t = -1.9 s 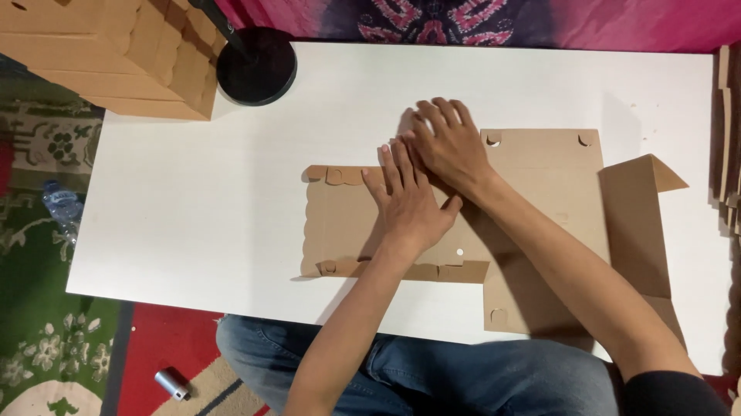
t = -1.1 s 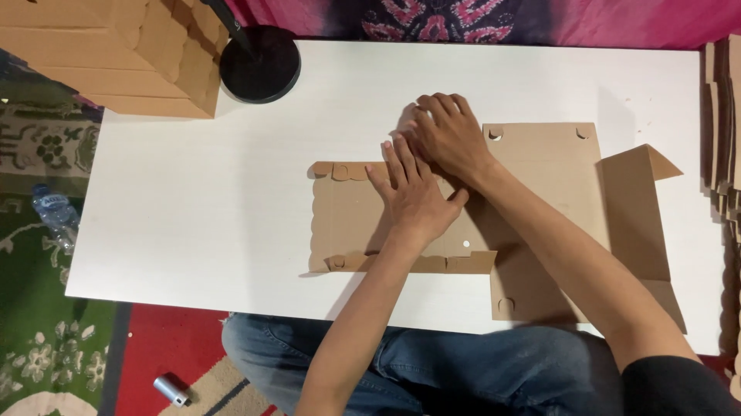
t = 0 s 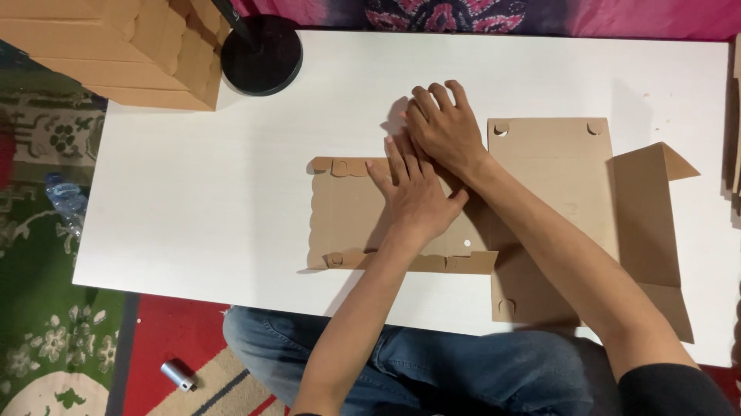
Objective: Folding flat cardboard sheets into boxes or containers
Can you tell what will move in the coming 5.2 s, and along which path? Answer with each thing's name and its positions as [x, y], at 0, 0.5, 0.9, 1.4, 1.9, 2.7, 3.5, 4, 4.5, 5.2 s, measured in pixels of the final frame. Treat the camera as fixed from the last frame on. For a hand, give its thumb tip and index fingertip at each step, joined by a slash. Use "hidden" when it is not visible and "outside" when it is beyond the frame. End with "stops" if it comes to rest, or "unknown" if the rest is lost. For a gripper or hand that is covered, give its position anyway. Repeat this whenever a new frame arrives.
right hand: [406, 110]/[416, 106] [412, 112]/[423, 107] [453, 111]/[463, 107] [423, 111]/[433, 108] [411, 114]/[425, 108] [444, 106]/[453, 103] [422, 107]/[431, 104] [437, 106]/[448, 103] [441, 108]/[450, 104] [449, 105]/[460, 103]

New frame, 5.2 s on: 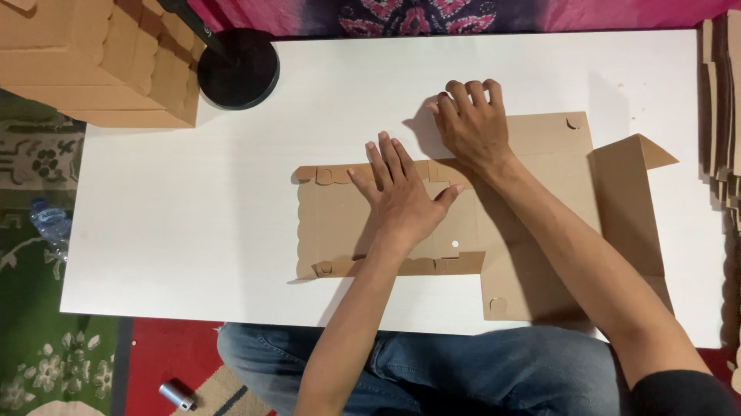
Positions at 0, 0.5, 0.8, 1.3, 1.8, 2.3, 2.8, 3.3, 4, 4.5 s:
flat brown cardboard box blank: [492, 217] [495, 218] [496, 219] [495, 218] [491, 192] [503, 174] [495, 179] [496, 184] [487, 183] [482, 185]
left hand: [457, 185]/[398, 146] [455, 187]/[403, 152] [460, 187]/[400, 145] [457, 186]/[401, 148] [435, 185]/[379, 150] [425, 201]/[403, 177] [402, 202]/[405, 198] [473, 116]/[487, 113] [460, 123]/[479, 115] [446, 124]/[467, 105]
right hand: [433, 100]/[445, 98] [407, 111]/[416, 105] [425, 110]/[430, 106] [431, 104]/[440, 101] [441, 133]/[453, 111] [449, 190]/[447, 153] [421, 220]/[413, 188] [420, 226]/[420, 199] [397, 254]/[382, 211] [394, 253]/[384, 210]

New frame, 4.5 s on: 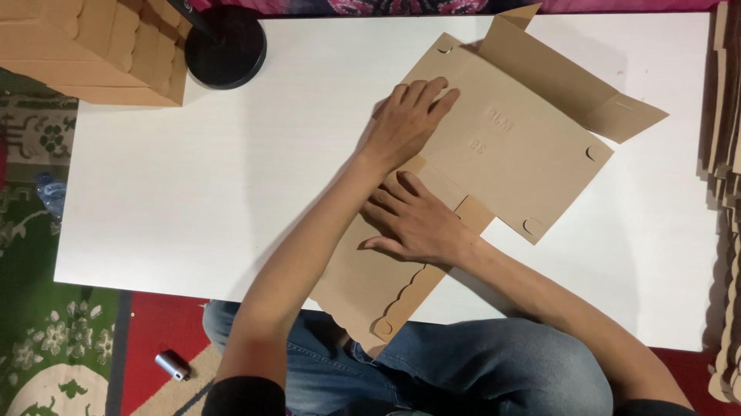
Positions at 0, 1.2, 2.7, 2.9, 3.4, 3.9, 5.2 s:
flat brown cardboard box blank: [462, 172] [461, 169] [457, 167] [454, 168] [457, 167] [455, 167] [473, 156]
left hand: [430, 107]/[451, 86] [409, 103]/[440, 93] [369, 181]/[379, 171] [385, 176]/[394, 139] [373, 209]/[380, 169] [386, 195]/[394, 153] [418, 182]/[413, 129]
right hand: [365, 243]/[359, 199] [387, 196]/[387, 180] [371, 209]/[378, 186] [375, 206]/[385, 193] [384, 203]/[382, 188] [387, 206]/[384, 188] [402, 182]/[402, 167]

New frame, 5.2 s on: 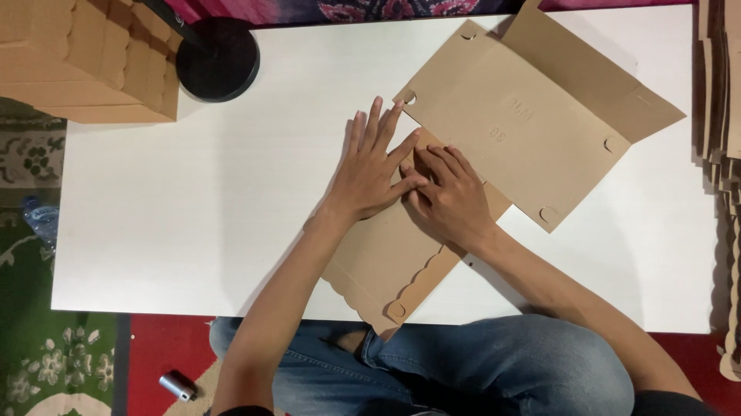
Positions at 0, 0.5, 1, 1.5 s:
left hand: [426, 184]/[420, 132] [426, 182]/[421, 131] [426, 197]/[414, 142] [429, 202]/[429, 131]

